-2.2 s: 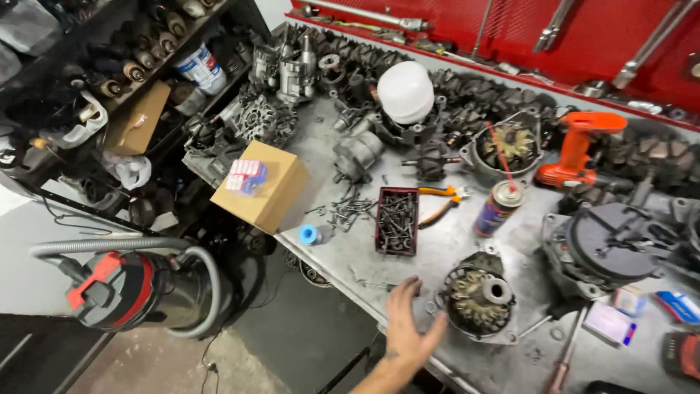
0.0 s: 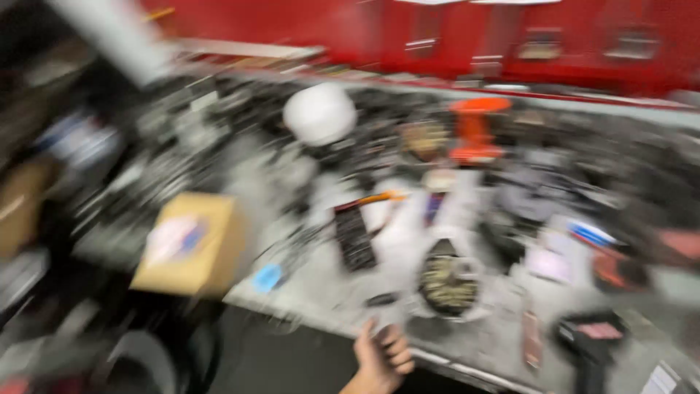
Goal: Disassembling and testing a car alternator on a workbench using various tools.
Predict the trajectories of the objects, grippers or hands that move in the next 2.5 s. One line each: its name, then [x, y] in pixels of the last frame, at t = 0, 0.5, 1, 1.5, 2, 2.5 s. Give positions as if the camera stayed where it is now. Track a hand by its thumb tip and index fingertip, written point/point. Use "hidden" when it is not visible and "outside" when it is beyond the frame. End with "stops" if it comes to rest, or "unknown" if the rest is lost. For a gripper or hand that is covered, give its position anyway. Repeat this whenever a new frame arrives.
left hand: [376, 318]/[380, 344] [393, 372]/outside [452, 375]/[445, 377] outside outside outside

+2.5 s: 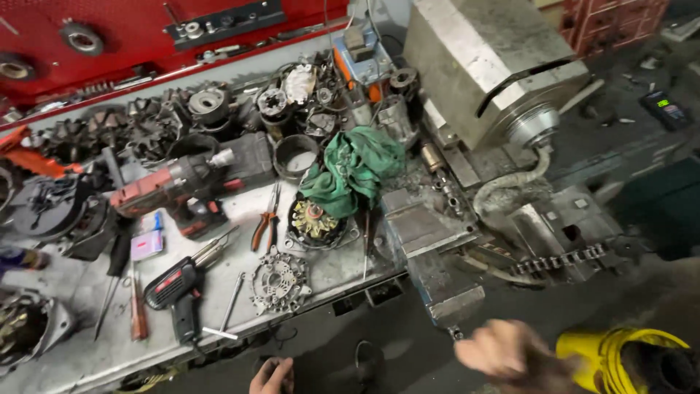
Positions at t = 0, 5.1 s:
left hand: [285, 363]/[286, 369] [143, 159]/[147, 156]

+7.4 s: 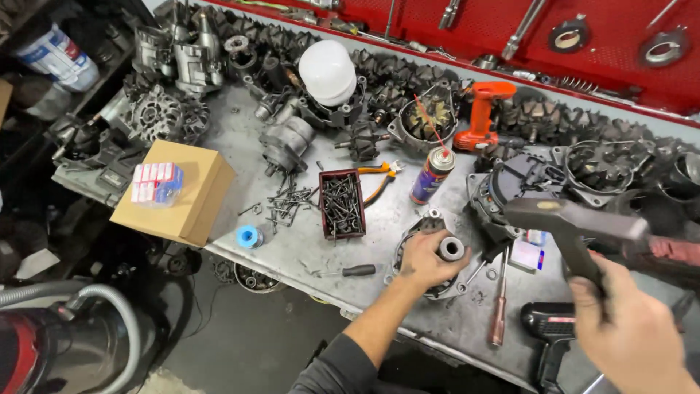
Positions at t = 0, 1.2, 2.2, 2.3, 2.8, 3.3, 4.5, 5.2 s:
hammer: [574, 241] [491, 265] [491, 254] [507, 243] [479, 263] [476, 250] [471, 252] [487, 273]
left hand: [466, 249]/[451, 247] [463, 258]/[454, 248] [464, 262]/[450, 259] [463, 260]/[450, 257] [465, 265]/[457, 254] [462, 265]/[458, 248] stops
right hand: [585, 284]/[592, 258] [513, 309]/[527, 286] [518, 297]/[541, 289] [532, 290]/[544, 259] [514, 305]/[531, 293] [501, 294]/[516, 285] [497, 297]/[510, 279] [515, 315]/[536, 306]

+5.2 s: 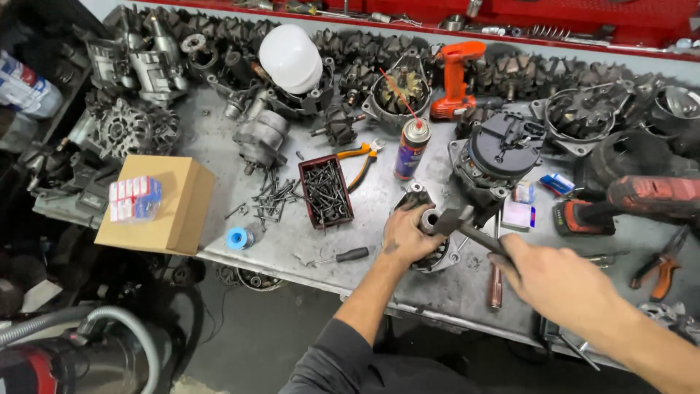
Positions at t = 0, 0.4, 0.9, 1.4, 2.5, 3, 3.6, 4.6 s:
hammer: [470, 229] [467, 222] [461, 224] [455, 222] [483, 212] [448, 226] [460, 202] [514, 288]
steel tube socket: [431, 221] [432, 223] [429, 224] [430, 223] [430, 216] [430, 222] [433, 220] [388, 218]
left hand: [445, 230]/[434, 208] [446, 230]/[440, 217] [445, 230]/[436, 216] [444, 234]/[436, 219] [442, 223]/[432, 202] [446, 229]/[435, 214] [447, 227]/[431, 223] [407, 229]/[405, 227]
right hand: [500, 266]/[521, 255] [488, 259]/[508, 250] [496, 266]/[509, 246] [486, 259]/[503, 247] [503, 247]/[517, 235] [482, 258]/[503, 247] [487, 240]/[504, 227] [529, 321]/[529, 316]

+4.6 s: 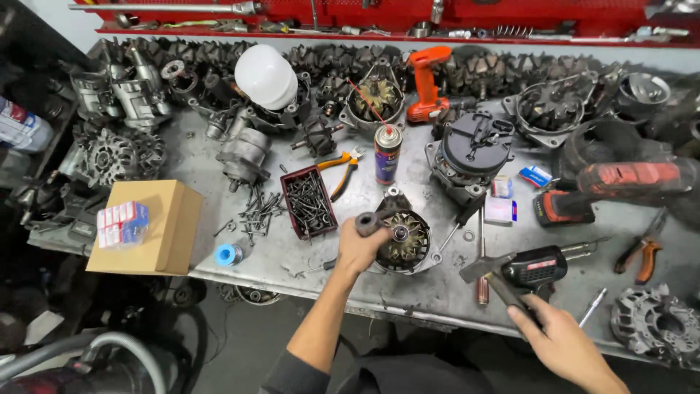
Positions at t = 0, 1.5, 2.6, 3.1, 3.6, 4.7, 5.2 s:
hammer: [498, 282] [464, 269] [455, 290] [455, 290] [455, 290] [471, 266] [481, 226]
steel tube socket: [367, 224] [362, 284] [309, 352] [325, 345] [334, 343] [412, 226] [414, 230]
open alternator housing with rotor: [401, 238] [401, 238] [398, 240] [394, 240] [391, 240] [414, 244] [411, 243]
left hand: [387, 234]/[386, 232] [379, 294]/[379, 290] [326, 349]/[325, 350] [340, 344]/[337, 347] [349, 346]/[347, 347] [440, 226]/[427, 221] [428, 231]/[421, 225]
right hand: [515, 315]/[516, 309] [467, 298]/[482, 285] [428, 235]/[417, 227] [412, 243]/[416, 223] [403, 235]/[417, 225] [483, 308]/[495, 298] [511, 289]/[514, 246]

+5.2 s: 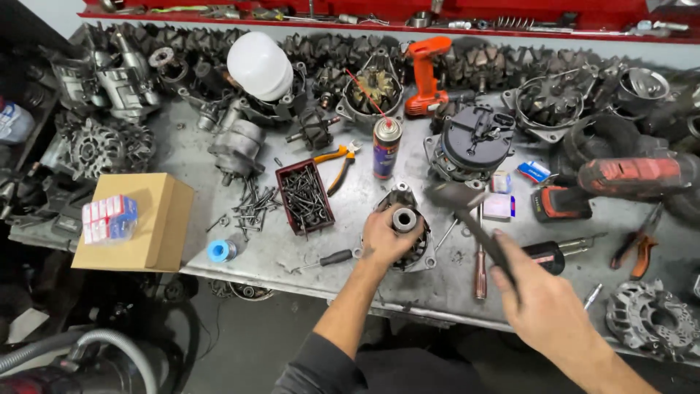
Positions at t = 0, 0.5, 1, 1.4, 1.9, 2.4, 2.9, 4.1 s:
hammer: [470, 217] [413, 217] [434, 226] [411, 229] [501, 247] [658, 371] outside [683, 274]
steel tube socket: [404, 221] [402, 222] [404, 219] [404, 220] [384, 211] [415, 254] [452, 306] [467, 329]
left hand: [418, 222]/[411, 216] [415, 227]/[411, 211] [418, 228]/[409, 208] [419, 226]/[412, 215] [402, 225]/[390, 205] [378, 207]/[389, 199] [470, 312]/[461, 309] [509, 344]/[493, 310]
right hand: [498, 279]/[502, 236] [473, 272]/[452, 228] [487, 281]/[472, 239] [465, 279]/[448, 240] [509, 298]/[504, 259] outside/[594, 376] [699, 374]/[699, 351] [489, 361]/[472, 313]

